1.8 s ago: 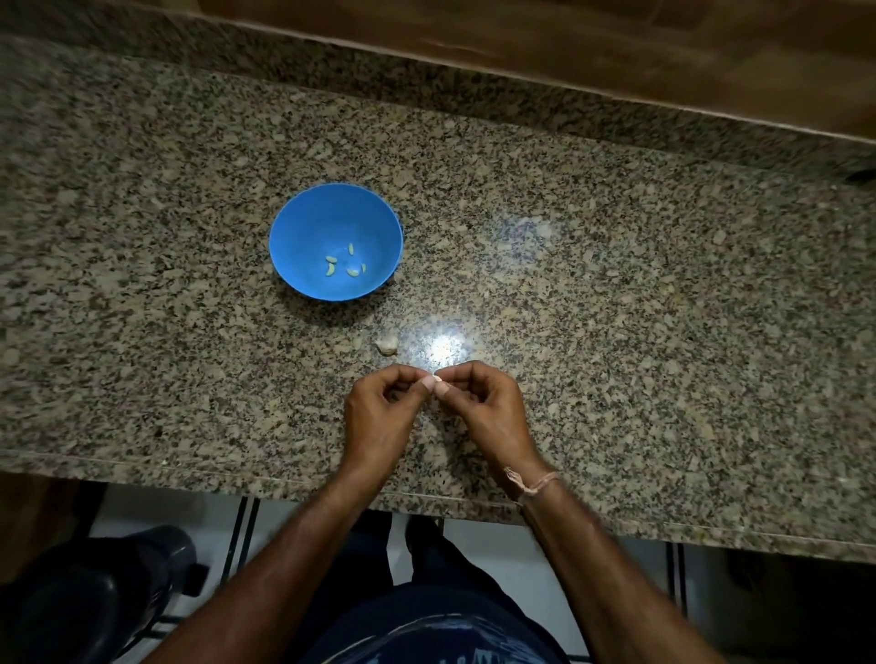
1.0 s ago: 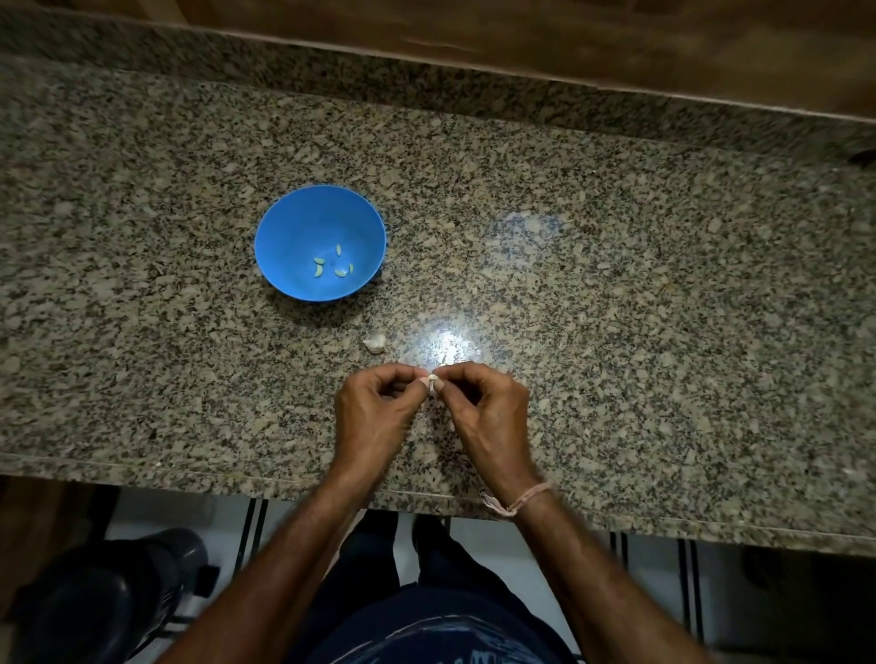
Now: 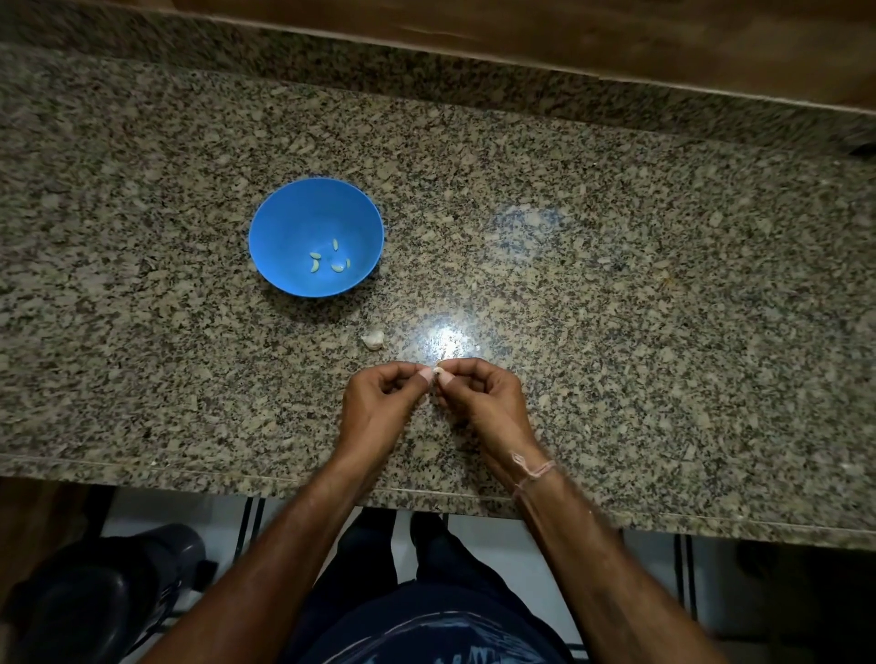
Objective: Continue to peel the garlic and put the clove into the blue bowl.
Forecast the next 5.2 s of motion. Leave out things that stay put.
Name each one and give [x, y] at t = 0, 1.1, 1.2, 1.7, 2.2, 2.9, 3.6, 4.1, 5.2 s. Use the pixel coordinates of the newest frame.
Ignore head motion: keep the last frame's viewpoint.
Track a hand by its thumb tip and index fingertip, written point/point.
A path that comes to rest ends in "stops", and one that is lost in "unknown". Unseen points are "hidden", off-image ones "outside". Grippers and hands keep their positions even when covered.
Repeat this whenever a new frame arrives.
small garlic clove: [437, 371] [440, 377] [448, 370] [435, 374] [433, 381] [430, 383] [426, 389] [437, 380] [443, 379]
left hand: [428, 372]/[431, 370] [428, 380]/[433, 394] [423, 384]/[426, 397] [432, 374]/[436, 378] [427, 381]/[431, 384] [422, 382]/[426, 381] [418, 379]/[419, 383] [426, 379]/[425, 371] [437, 377]/[435, 370]
right hand: [442, 380]/[442, 371] [447, 373]/[448, 365] [455, 371]/[454, 362] [436, 383]/[443, 374] [434, 387]/[440, 379] [432, 394]/[437, 380] [431, 396]/[431, 381] [440, 383]/[439, 370] [441, 382]/[433, 376]

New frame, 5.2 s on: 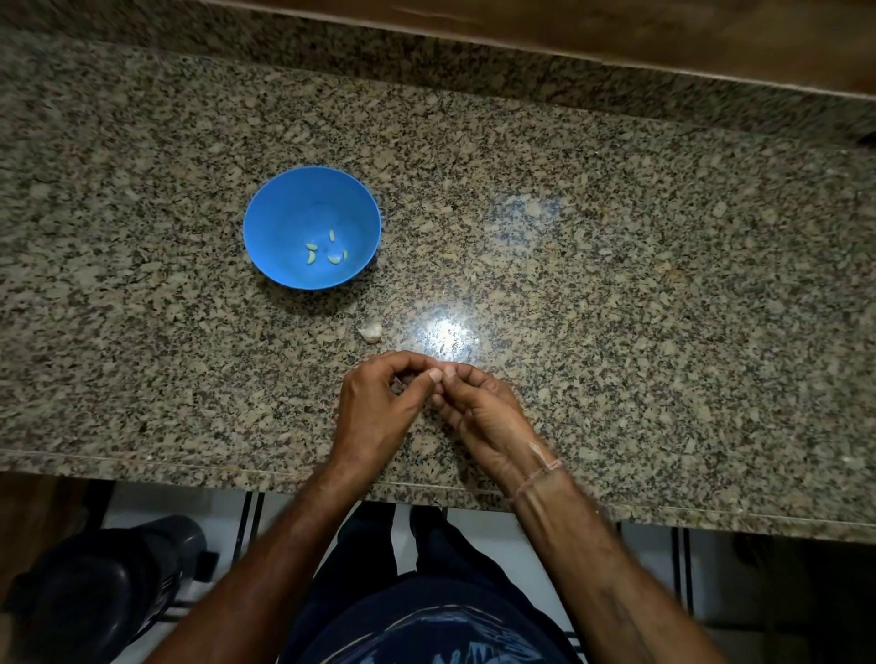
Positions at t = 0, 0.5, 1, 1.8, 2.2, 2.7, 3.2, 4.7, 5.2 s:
small garlic clove: [442, 372] [438, 368] [434, 370] [431, 366] [424, 371] [415, 374] stops
left hand: [435, 371]/[434, 363] [434, 370]/[433, 360] [427, 362]/[427, 377] [423, 364]/[424, 386] [414, 368]/[413, 392] [411, 369]/[411, 385] [407, 373]/[402, 389] [402, 356]/[405, 382] [412, 369]/[409, 389]
right hand: [439, 376]/[432, 369] [441, 367]/[442, 362] [438, 363]/[447, 392] [438, 359]/[441, 385] [434, 357]/[437, 385] [430, 365]/[427, 392] [427, 369]/[422, 393] [415, 370]/[413, 371] [419, 369]/[425, 384]

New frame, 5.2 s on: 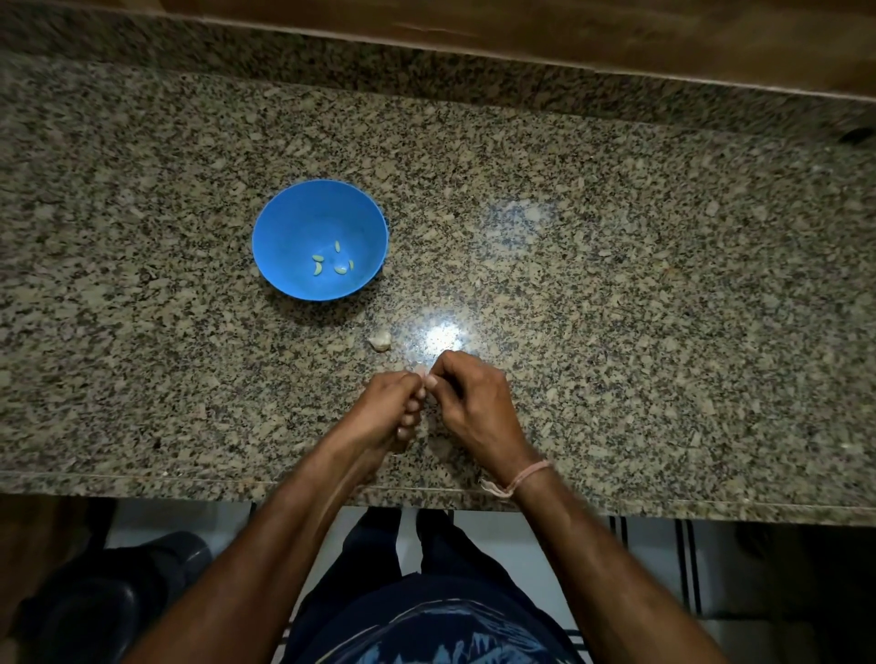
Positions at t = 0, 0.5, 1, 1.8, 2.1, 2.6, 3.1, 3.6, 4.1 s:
left hand: [423, 375]/[422, 395] [425, 370]/[431, 395] [424, 367]/[432, 374] [416, 355]/[418, 368] [409, 363]/[416, 367] [428, 372]/[431, 375] [428, 370]/[429, 377] [433, 376]/[445, 386] [430, 375]/[432, 362]
right hand: [431, 375]/[438, 390] [436, 373]/[438, 382] [441, 371]/[438, 370] [435, 384]/[432, 365] [441, 391]/[436, 374] [441, 385]/[441, 375] [445, 379]/[444, 385] [449, 378]/[447, 382] [456, 372]/[451, 389]

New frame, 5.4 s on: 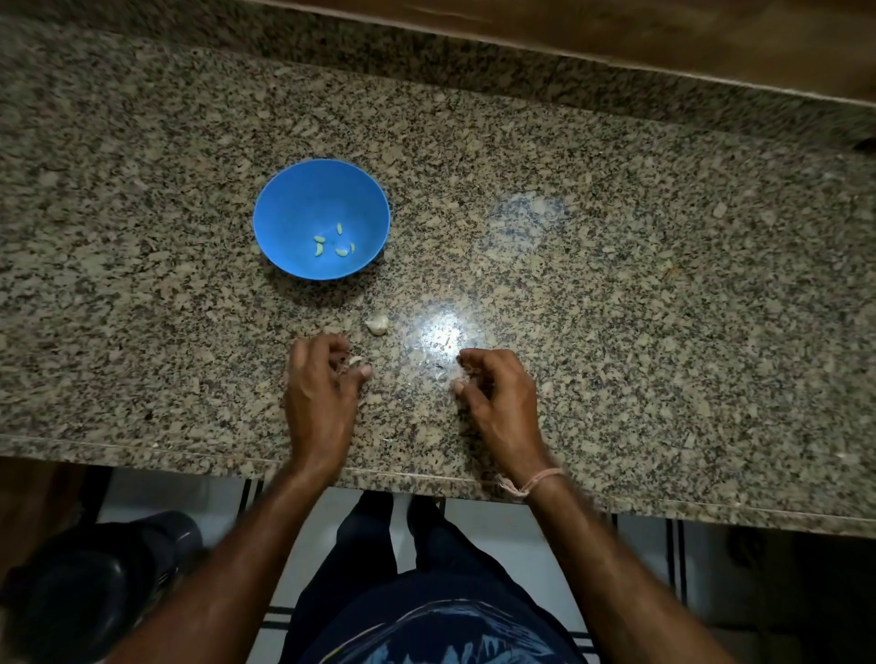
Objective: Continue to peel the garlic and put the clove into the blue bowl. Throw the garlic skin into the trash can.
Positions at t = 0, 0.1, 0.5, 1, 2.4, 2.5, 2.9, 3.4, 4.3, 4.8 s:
garlic skin scraps: [438, 371] [438, 371] [438, 371] [435, 359] [347, 420] [298, 442] outside outside [56, 632] hidden
left hand: [366, 367]/[351, 349] [388, 387]/[373, 363] [426, 372]/[407, 332] [419, 353]/[419, 355] [343, 413]/[345, 419] [304, 433]/[304, 443] outside outside [75, 622]/[86, 621] [13, 627]/[51, 603]
right hand: [463, 384]/[465, 353] [462, 394]/[470, 353] [460, 368]/[452, 339] [476, 381]/[472, 349] [384, 394]/[382, 404] [343, 419]/[338, 427] [63, 662]/outside outside [77, 607]/[81, 605] [13, 618]/[28, 626]

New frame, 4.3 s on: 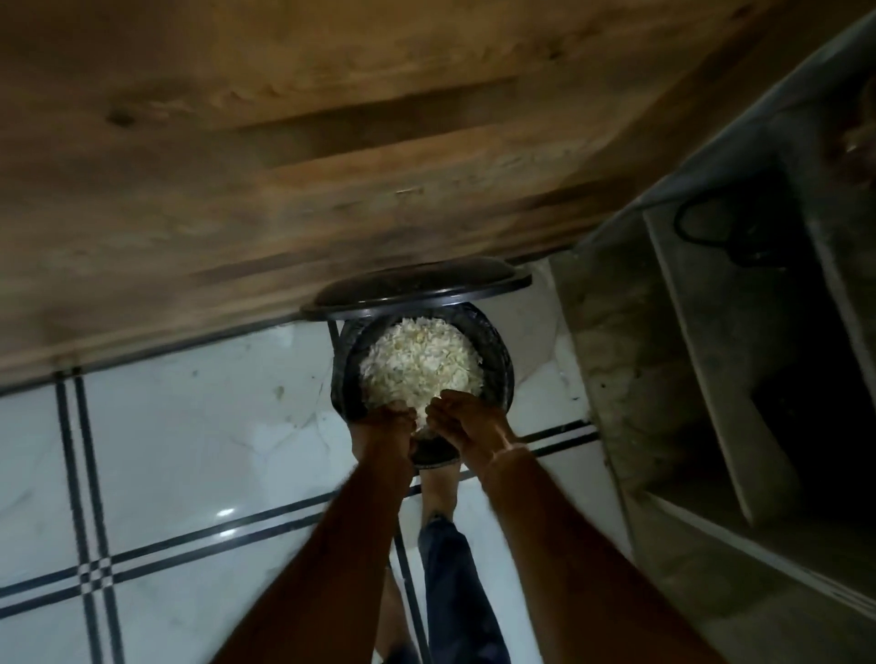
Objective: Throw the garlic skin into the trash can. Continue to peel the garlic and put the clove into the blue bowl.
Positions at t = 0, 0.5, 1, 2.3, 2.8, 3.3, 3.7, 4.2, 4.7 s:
left hand: [418, 415]/[408, 414] [427, 369]/[441, 379] [473, 372]/[479, 359] unknown
right hand: [445, 414]/[436, 406] [430, 358]/[408, 368] [480, 417]/[462, 393] unknown

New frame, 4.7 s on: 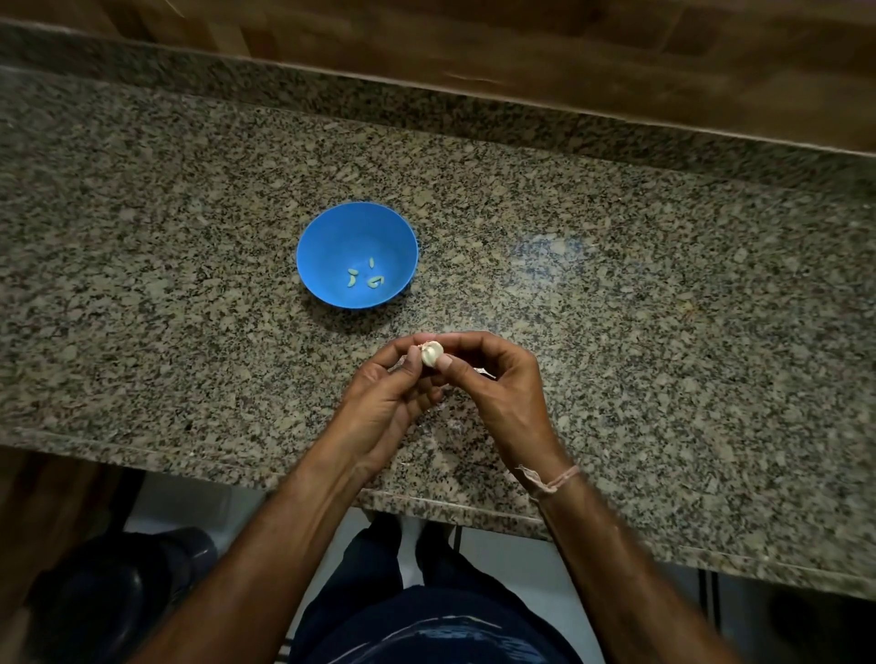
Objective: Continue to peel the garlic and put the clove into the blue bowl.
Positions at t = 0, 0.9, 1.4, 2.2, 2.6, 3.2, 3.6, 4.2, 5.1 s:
partial garlic bulb: [431, 355] [428, 366] [397, 353] stops
small garlic clove: hidden hidden [439, 385] [431, 382] [420, 381] [427, 380] [431, 380] [432, 380] [443, 377]
left hand: [423, 350]/[436, 340] [430, 364]/[431, 355] [415, 369]/[395, 334] [412, 398]/[406, 383] [412, 376]/[418, 389] [421, 372]/[434, 384] [426, 375]/[435, 387] [425, 377]/[428, 386] [427, 389]/[427, 394]
right hand: [442, 358]/[441, 343] [427, 365]/[439, 366] [436, 385]/[441, 384] [439, 389]/[438, 399] [424, 384]/[424, 386] [434, 378]/[437, 400] [439, 376]/[445, 399] [436, 384]/[437, 382] [447, 380]/[439, 380]

